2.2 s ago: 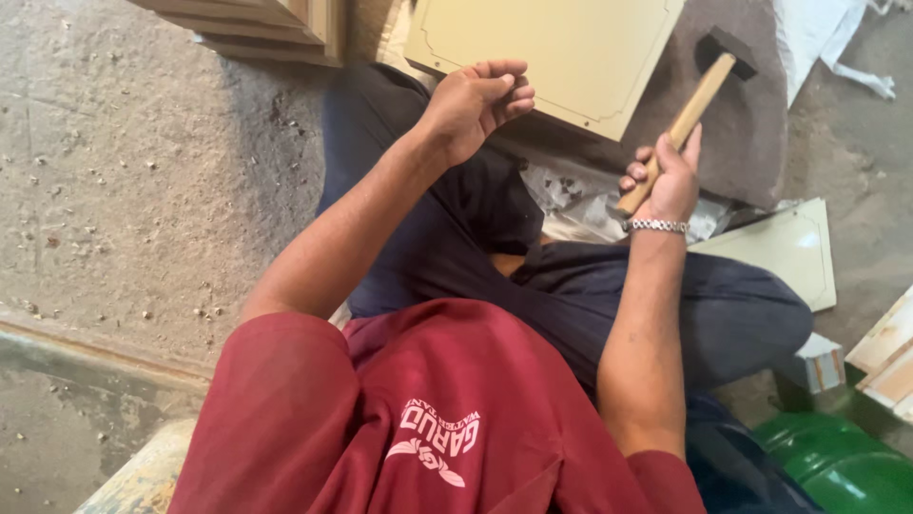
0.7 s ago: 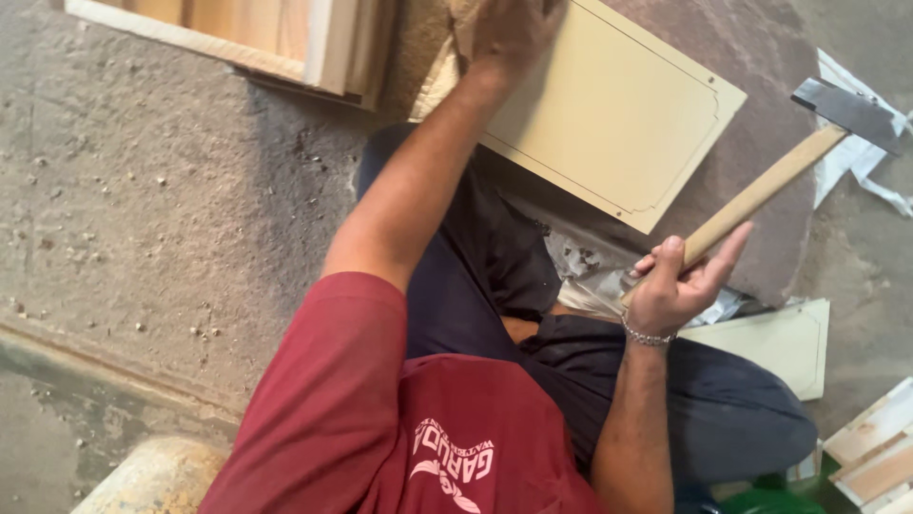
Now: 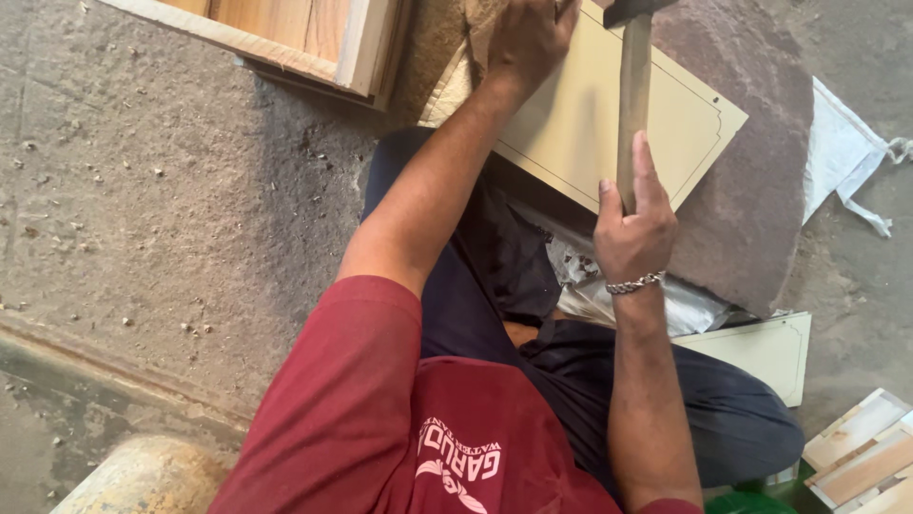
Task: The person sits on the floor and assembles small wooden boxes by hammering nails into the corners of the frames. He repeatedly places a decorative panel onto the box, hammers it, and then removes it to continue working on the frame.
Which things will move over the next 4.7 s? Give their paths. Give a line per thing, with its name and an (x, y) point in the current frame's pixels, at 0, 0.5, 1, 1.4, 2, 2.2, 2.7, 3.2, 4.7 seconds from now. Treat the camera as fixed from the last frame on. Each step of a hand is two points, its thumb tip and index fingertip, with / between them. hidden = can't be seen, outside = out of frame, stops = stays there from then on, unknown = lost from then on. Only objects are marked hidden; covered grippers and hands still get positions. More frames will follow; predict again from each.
hammer with wooden handle: (635, 86) (602, 69) (605, 65) (609, 67) (592, 72) (605, 63) (579, 68) (578, 65) (779, 254)
wooden box with cream panel attached: (613, 107) (606, 111) (606, 114) (608, 113) (603, 114) (606, 111) (598, 112) (597, 113) (573, 121)
left hand: (575, 2)/outside (577, 6)/(556, 8) (577, 7)/(555, 7) (577, 9)/(554, 11) (575, 4)/outside (571, 5)/outside (570, 6)/outside (562, 9)/(540, 0) (490, 63)/(481, 46)
right hand: (604, 184)/(645, 133) (590, 161)/(625, 106) (593, 158)/(632, 104) (593, 163)/(634, 115) (586, 163)/(623, 109) (593, 158)/(634, 106) (588, 160)/(622, 113) (587, 147)/(619, 94) (646, 225)/(680, 216)

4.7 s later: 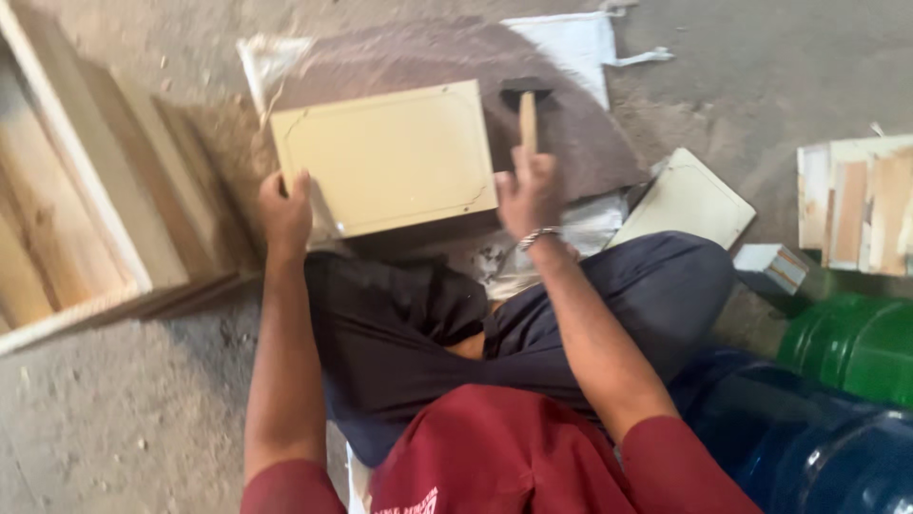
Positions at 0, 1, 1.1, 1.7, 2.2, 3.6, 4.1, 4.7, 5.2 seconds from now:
hammer with wooden handle: (528, 131) (724, 238) (724, 238) (724, 238) (576, 117) (597, 114) (590, 115) (581, 138) (594, 82)
wooden box with cream panel attached: (382, 160) (666, 108) (785, 70) outside hidden hidden hidden hidden hidden
open wooden box frame: (50, 200) (50, 200) (50, 200) (50, 200) (50, 200) (436, 91) (431, 96) (416, 88) (416, 79)
left hand: (303, 174)/(294, 168) (344, 208)/(341, 200) (350, 214)/(345, 206) (372, 238)/(364, 227) (320, 192)/(310, 172) (418, 203)/(409, 190) (378, 67)/(361, 57) (376, 98)/(380, 51) (389, 102)/(379, 47)
right hand: (501, 177)/(516, 151) (696, 175)/(683, 160) (775, 153)/(762, 145) outside (521, 159)/(534, 139) (563, 138)/(568, 140) (570, 124)/(563, 134) (560, 170)/(582, 140) (578, 191)/(609, 123)

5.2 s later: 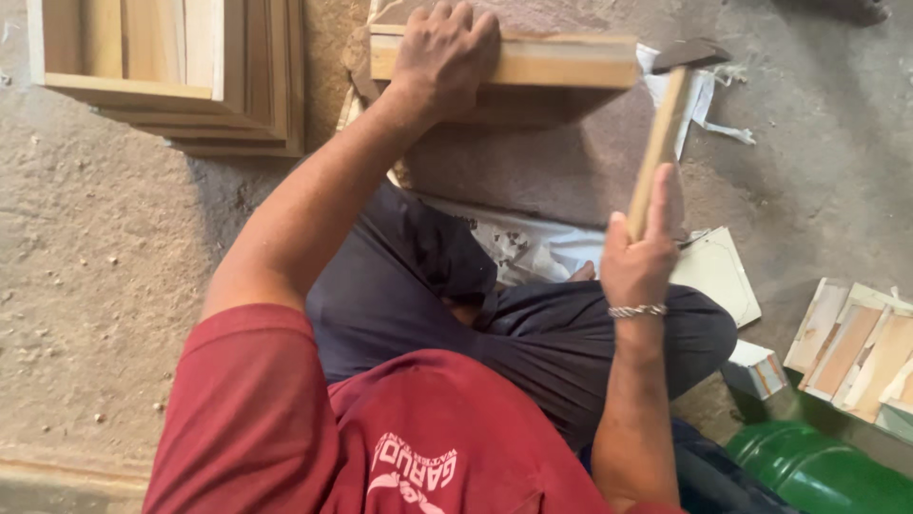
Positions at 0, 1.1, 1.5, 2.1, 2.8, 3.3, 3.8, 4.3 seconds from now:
hammer with wooden handle: (660, 136) (530, 89) (476, 81) (566, 138) (604, 196) stops
open wooden box frame: (506, 71) (502, 58) (502, 54) (511, 69) (456, 128) (461, 129) (453, 122) (474, 140)
cream decorative panel: (710, 274) (710, 274) (710, 274) (710, 274) (710, 274) (675, 291) (672, 284) hidden
left hand: (471, 84)/(485, 31) (419, 90)/(409, 56) (416, 90)/(406, 59) (410, 101)/(415, 72) (387, 126)/(375, 126) (386, 137)/(375, 106) (383, 134)/(366, 88) (398, 116)/(384, 77)
right hand: (612, 224)/(661, 175) (456, 195)/(479, 150) (460, 186)/(482, 131) (529, 214)/(576, 175) (664, 235)/(703, 227) (650, 346)/(653, 347) (677, 347)/(676, 343) unknown

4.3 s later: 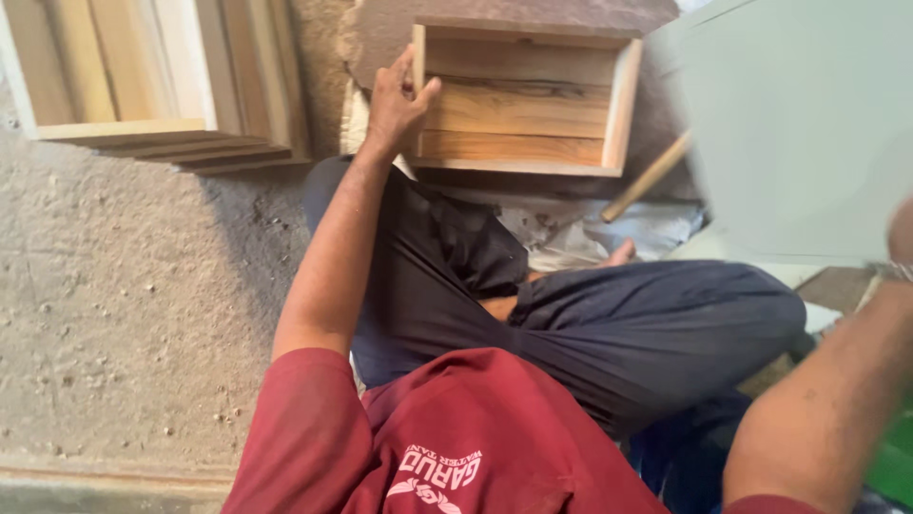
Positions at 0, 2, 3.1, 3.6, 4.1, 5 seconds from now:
open wooden box frame: (522, 100) hidden (509, 169) (512, 168) (529, 162) (422, 39)
cream decorative panel: hidden (522, 105) (494, 78) (515, 82) (526, 67) (468, 44)

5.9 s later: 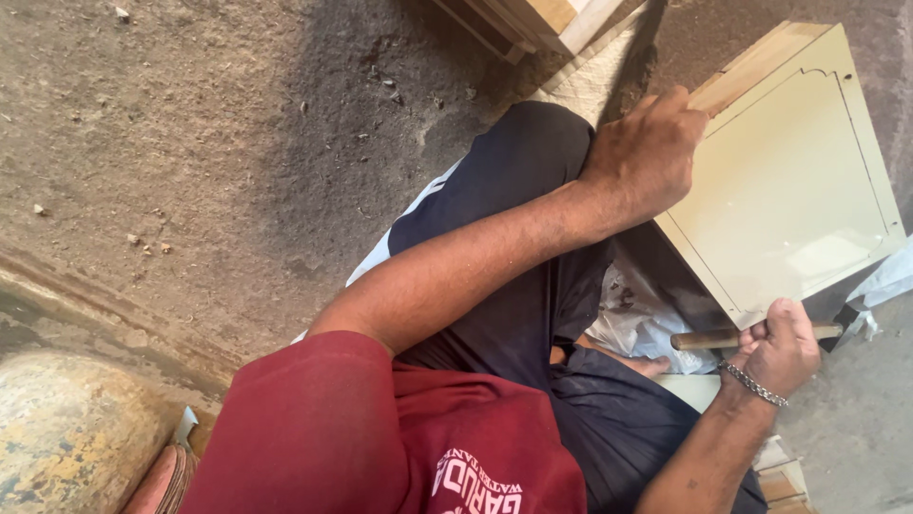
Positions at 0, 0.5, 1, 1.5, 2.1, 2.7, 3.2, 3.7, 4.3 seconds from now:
hammer with wooden handle: (735, 338) (735, 338) (735, 338) (735, 338) (735, 338) (735, 338) (735, 338) (761, 329) (773, 347)
open wooden box frame: (749, 79) (663, 270) hidden hidden hidden hidden hidden hidden hidden
cream decorative panel: (782, 178) (751, 192) (719, 211) (744, 205) stops
left hand: (679, 134)/(687, 129) (740, 87)/(737, 70) (764, 156)/(778, 121) (586, 294)/(600, 285) (592, 299)/(596, 291) (635, 327)/(639, 322) (857, 246)/(862, 241) (858, 241)/(871, 237) (836, 239)/(844, 238)
right hand: (783, 301)/(771, 306) (743, 299)/(748, 290) (724, 316)/(739, 305) (727, 316)/(742, 317) (734, 312)/(749, 314) (778, 334)/(790, 329) (781, 338)/(795, 331) (724, 327)/(740, 332) (757, 356)/(761, 346)

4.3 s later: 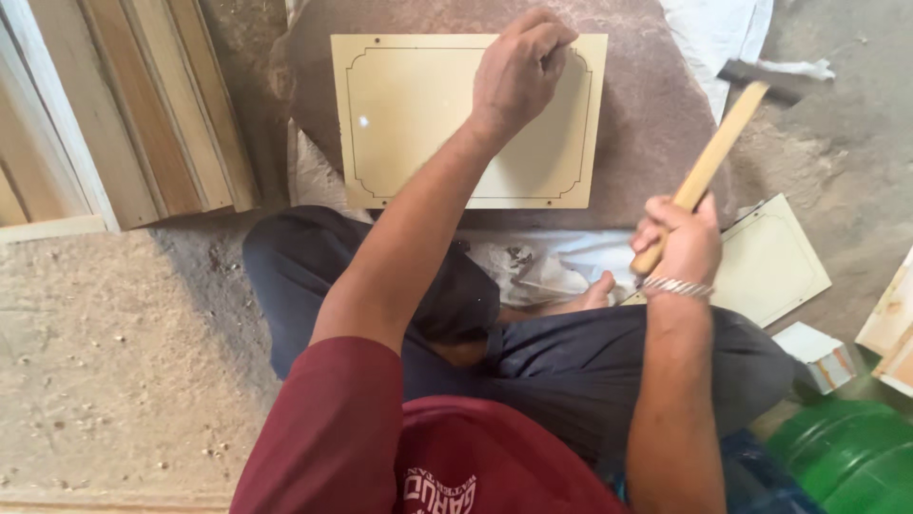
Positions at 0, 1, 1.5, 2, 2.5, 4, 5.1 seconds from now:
hammer with wooden handle: (710, 160) (608, 127) (622, 124) (762, 247) (601, 110) (649, 130) (623, 148)
cream decorative panel: (466, 121) (466, 121) (466, 121) (473, 121) (462, 112) (447, 116) (447, 116)
left hand: (567, 40)/(573, 31) (563, 43)/(554, 35) (555, 48)/(544, 37) (549, 46)/(540, 21) (542, 36)/outside (522, 267)/(520, 261) (322, 46)/(327, 67)
right hand: (662, 196)/(683, 176) (595, 215)/(632, 157) (592, 217)/(631, 158) (637, 230)/(642, 216) (581, 205)/(610, 150) (602, 197)/(629, 177) (594, 178)/(589, 169)

